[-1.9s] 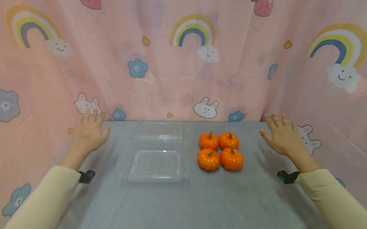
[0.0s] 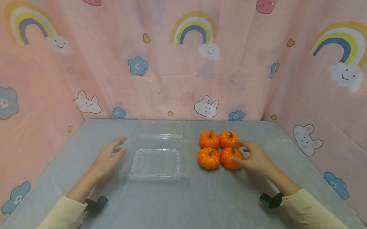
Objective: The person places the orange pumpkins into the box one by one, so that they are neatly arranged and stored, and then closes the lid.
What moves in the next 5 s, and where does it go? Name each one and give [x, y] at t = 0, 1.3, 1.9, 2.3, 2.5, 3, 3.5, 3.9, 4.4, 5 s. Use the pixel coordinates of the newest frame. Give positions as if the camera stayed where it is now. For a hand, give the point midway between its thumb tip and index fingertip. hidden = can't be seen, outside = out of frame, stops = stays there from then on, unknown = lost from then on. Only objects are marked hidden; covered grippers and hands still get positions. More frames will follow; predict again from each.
small orange pumpkin: [232, 158] [232, 158] [235, 153] [235, 148] [234, 145] [228, 139] [216, 137] [205, 137] [192, 137] [181, 140]
right hand: [238, 150] [236, 153] [239, 148] [239, 142] [238, 140] [231, 134] [220, 132] [209, 132] [196, 132] [185, 136]

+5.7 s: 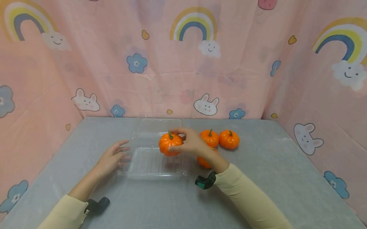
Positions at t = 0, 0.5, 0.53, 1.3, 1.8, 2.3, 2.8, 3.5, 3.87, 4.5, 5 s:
small orange pumpkin: [171, 144] [163, 149] [162, 149] [152, 153] [145, 158] [140, 161] stops
right hand: [174, 140] [166, 144] [166, 144] [155, 149] [148, 153] [143, 156] [141, 158] [142, 159] [141, 158] [146, 154] [155, 151]

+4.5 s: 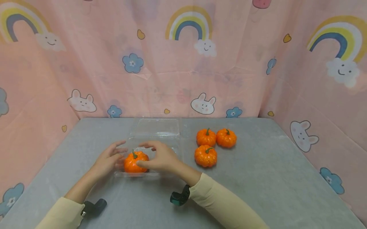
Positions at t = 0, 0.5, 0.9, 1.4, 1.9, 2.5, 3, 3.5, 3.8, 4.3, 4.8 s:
right hand: [143, 154] [152, 151] [158, 149] [168, 145] [179, 141] [190, 140] [198, 141] [205, 143] [207, 145] [210, 149] [211, 151]

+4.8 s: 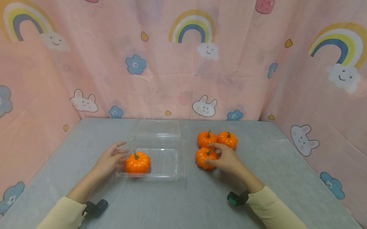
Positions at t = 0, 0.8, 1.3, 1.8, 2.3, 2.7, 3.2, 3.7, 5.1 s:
small orange pumpkin: [206, 158] [206, 158] [204, 155] [201, 150] [197, 147] [191, 146] [179, 147] [170, 151] [162, 163]
right hand: [212, 153] [211, 153] [209, 150] [207, 145] [202, 142] [196, 142] [185, 143] [176, 147] [166, 160]

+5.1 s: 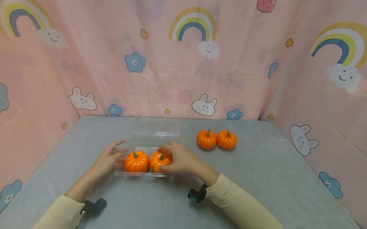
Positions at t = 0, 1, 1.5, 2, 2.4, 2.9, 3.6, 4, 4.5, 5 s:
right hand: [165, 159] [166, 161] [166, 159] [168, 151] [176, 146] [190, 138] [206, 131] [214, 128] [224, 125] [231, 125]

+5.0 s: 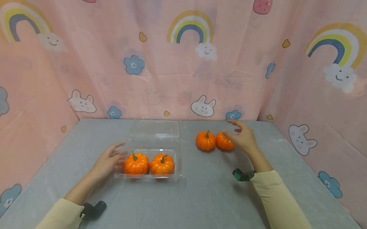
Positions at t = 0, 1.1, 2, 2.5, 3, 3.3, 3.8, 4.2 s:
small orange pumpkin: [225, 141] [225, 141] [226, 141] [226, 140] [227, 137] [227, 134] [226, 128] [222, 123]
right hand: [230, 126] [233, 135] [233, 136] [234, 134] [236, 131] [237, 128] [235, 122] [230, 118]

